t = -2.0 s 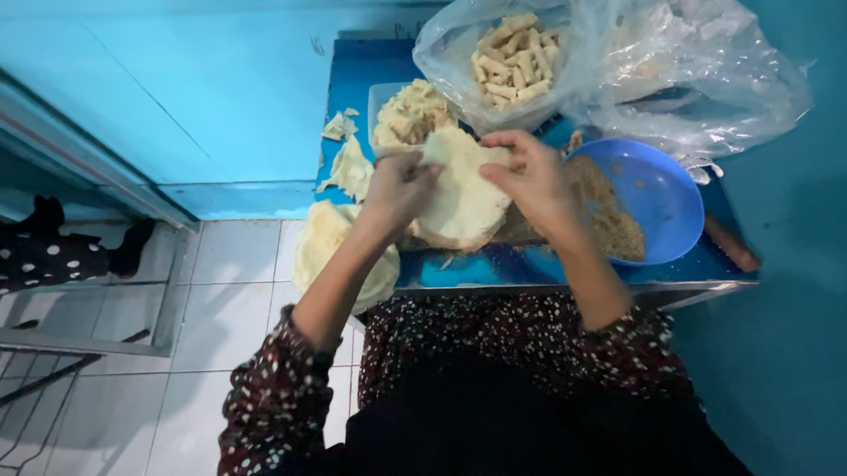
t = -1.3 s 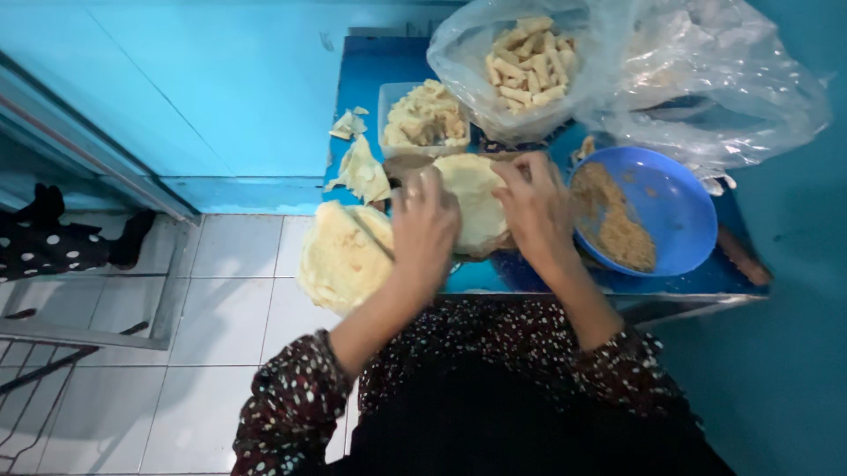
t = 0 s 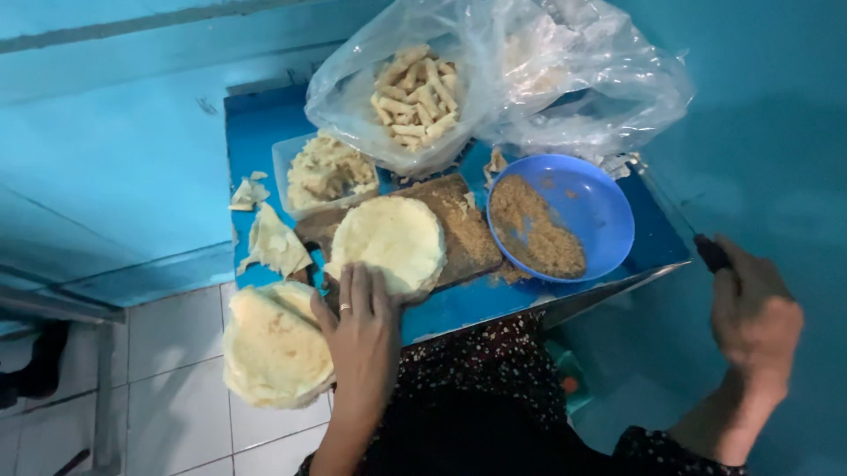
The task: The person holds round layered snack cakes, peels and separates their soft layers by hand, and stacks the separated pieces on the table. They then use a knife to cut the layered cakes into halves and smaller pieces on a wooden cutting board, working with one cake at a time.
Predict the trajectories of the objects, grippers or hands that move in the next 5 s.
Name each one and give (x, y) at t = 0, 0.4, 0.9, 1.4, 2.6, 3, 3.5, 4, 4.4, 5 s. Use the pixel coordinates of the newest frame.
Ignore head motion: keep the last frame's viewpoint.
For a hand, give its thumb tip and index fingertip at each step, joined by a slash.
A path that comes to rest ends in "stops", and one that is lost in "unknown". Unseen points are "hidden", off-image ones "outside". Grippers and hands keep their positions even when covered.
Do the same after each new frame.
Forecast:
knife with a dark wooden handle: (688, 229) (505, 254) (421, 262) (417, 267) (414, 273) (413, 272) (414, 275) (416, 278) (409, 273) (418, 276)
round pale layered cake: (388, 247) (387, 247) (388, 246) (389, 251) (389, 250) (393, 256) (393, 258) stops
left hand: (397, 297)/(372, 272) (394, 310)/(394, 283) (408, 306)/(401, 287) (409, 323)/(407, 293) (351, 254)/(366, 199) (348, 275)/(391, 205) (356, 273)/(383, 220) (365, 270)/(385, 240) stops
right hand: (730, 271)/(729, 250) (542, 306)/(538, 263) (459, 306)/(451, 268) (450, 314)/(444, 276) (443, 323)/(439, 279) (443, 323)/(437, 278) (440, 327)/(433, 279) (437, 325)/(429, 279) (432, 317)/(423, 275) (442, 316)/(428, 275)

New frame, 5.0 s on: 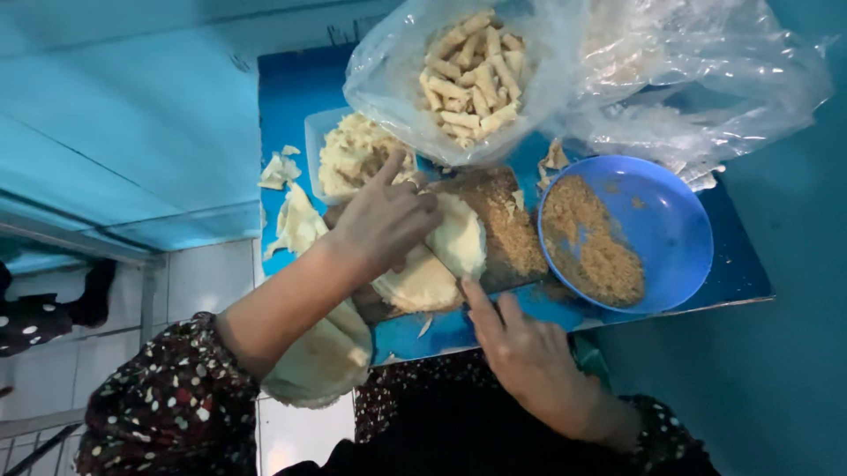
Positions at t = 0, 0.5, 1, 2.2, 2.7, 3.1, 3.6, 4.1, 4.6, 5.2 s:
knife with a dark wooden handle: (453, 275) (444, 267) (443, 260) (462, 271) (477, 282) (476, 272) (475, 263) (478, 289) (479, 289) (470, 278)
left hand: (391, 259)/(424, 225) (393, 257)/(420, 229) (391, 252)/(420, 222) (402, 236)/(419, 227) (418, 220)/(423, 221) (433, 217)/(432, 224) (438, 282)/(422, 227) stops
right hand: (473, 319)/(464, 276) (473, 317)/(462, 272) (476, 311)/(461, 267) (487, 317)/(478, 272) (512, 332)/(501, 275) (508, 312)/(497, 266) (523, 311)/(507, 265) (515, 349)/(502, 302) (510, 342)/(500, 299) (511, 332)/(496, 294)

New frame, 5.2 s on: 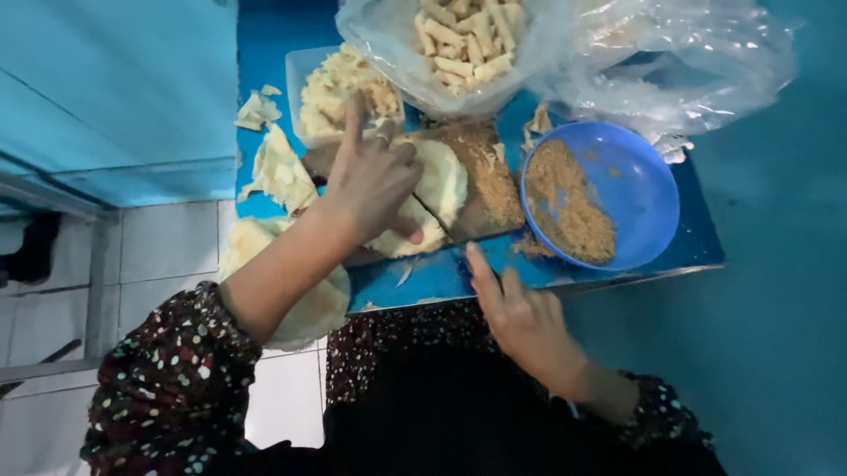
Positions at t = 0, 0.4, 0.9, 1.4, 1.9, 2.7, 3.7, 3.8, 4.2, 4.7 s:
knife with a dark wooden handle: (450, 235) (455, 243) (477, 267) (489, 242) (449, 199) (436, 214) (526, 254) (633, 247) (591, 146) (617, 123)
left hand: (412, 239)/(404, 177) (414, 242)/(407, 176) (412, 237)/(411, 169) (413, 242)/(422, 143) (415, 242)/(360, 185) (380, 226)/(398, 182) (379, 224)/(406, 161) (378, 220)/(389, 164) (376, 265)/(375, 234) (385, 269)/(384, 233)
right hand: (485, 290)/(474, 251) (495, 309)/(486, 267) (511, 326)/(503, 284) (544, 303)/(533, 253) (487, 267)/(481, 222) (466, 274)/(456, 229) (570, 309)/(562, 260) (648, 291)/(689, 227) (618, 189)/(631, 161) (656, 156)/(663, 123)

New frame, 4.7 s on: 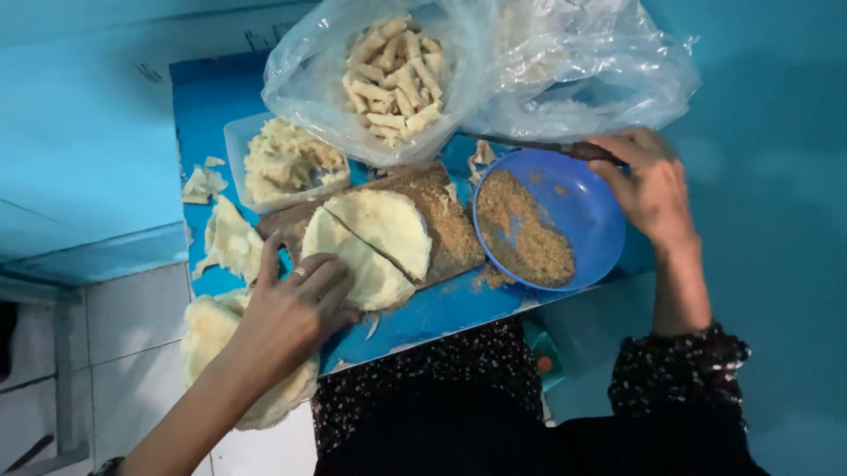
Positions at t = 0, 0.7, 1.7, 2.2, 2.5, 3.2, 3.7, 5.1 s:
knife with a dark wooden handle: (549, 147) (535, 150) (526, 156) (526, 156) (551, 151) (539, 153) (562, 154) (418, 280)
half-round layered cake piece: (388, 227) (388, 227) (362, 216) (380, 219) (396, 230) stops
left hand: (353, 319)/(347, 284) (360, 318)/(354, 276) (363, 334)/(372, 267) (392, 308)/(375, 252) (349, 242)/(355, 219) (358, 236)/(381, 202) (362, 217)/(370, 213) (343, 295)/(351, 265)
right hand: (593, 169)/(593, 139) (594, 157)/(583, 139) (404, 217)/(387, 199) (427, 253)/(404, 241) (599, 169)/(590, 157) (591, 174)/(582, 147) (608, 169)/(621, 135) (467, 329)/(460, 282)

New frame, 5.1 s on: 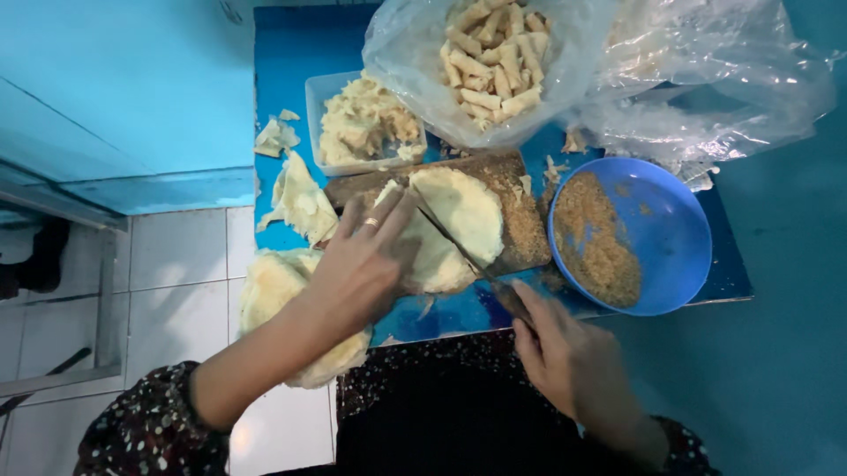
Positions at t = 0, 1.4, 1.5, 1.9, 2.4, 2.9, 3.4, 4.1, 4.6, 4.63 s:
knife with a dark wooden handle: (479, 270) (467, 263) (487, 289) (594, 342) (651, 156) (635, 169) stops
left hand: (396, 270)/(408, 241) (396, 265)/(410, 246) (395, 263)/(405, 244) (386, 256)/(405, 238) (381, 258)/(396, 243) (421, 300)/(424, 254) (419, 283)/(431, 244) (421, 274)/(424, 238) stops
right hand: (517, 326)/(520, 278) (495, 321)/(483, 281) (515, 350)/(506, 305) (633, 394)/(624, 348) (674, 174)/(676, 141) (546, 221)/(547, 205) (479, 212)/(492, 155) (462, 206)/(463, 167) (474, 202)/(484, 183) (479, 203)/(486, 187)

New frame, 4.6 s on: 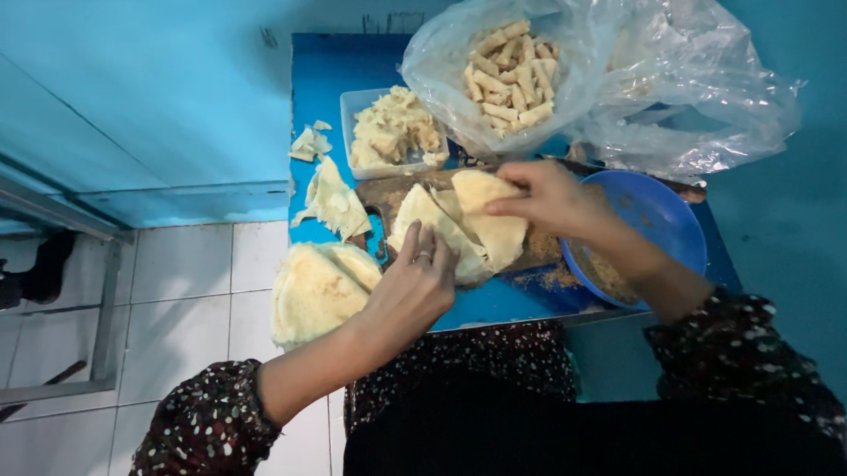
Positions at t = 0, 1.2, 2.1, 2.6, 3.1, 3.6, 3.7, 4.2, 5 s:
round pale layered cake: (439, 237) (431, 255) (439, 241) (443, 238) (449, 255) stops
half-round layered cake piece: (490, 214) (449, 245) (445, 235) (454, 237) (475, 263) (475, 263) (475, 263) (475, 263) hidden
thin half-round cake layer: hidden (460, 205) (468, 217) (504, 149) (496, 187) (480, 199) (502, 219) (520, 278) (460, 239)
left hand: (437, 276)/(443, 241) (410, 224)/(403, 205) (425, 286)/(441, 266) (429, 281)/(437, 263) (468, 210)/(455, 212) (470, 210)/(490, 189) (467, 221)/(490, 207) (496, 275)/(511, 250) (435, 234)/(445, 211)
right hand: (490, 212)/(496, 198) (472, 251)/(473, 215) (497, 250)/(499, 241) (544, 123)/(539, 115) (530, 157)/(512, 144) (472, 270)/(470, 193) (513, 199)/(534, 131) (511, 263)/(448, 141) (493, 225)/(492, 183)

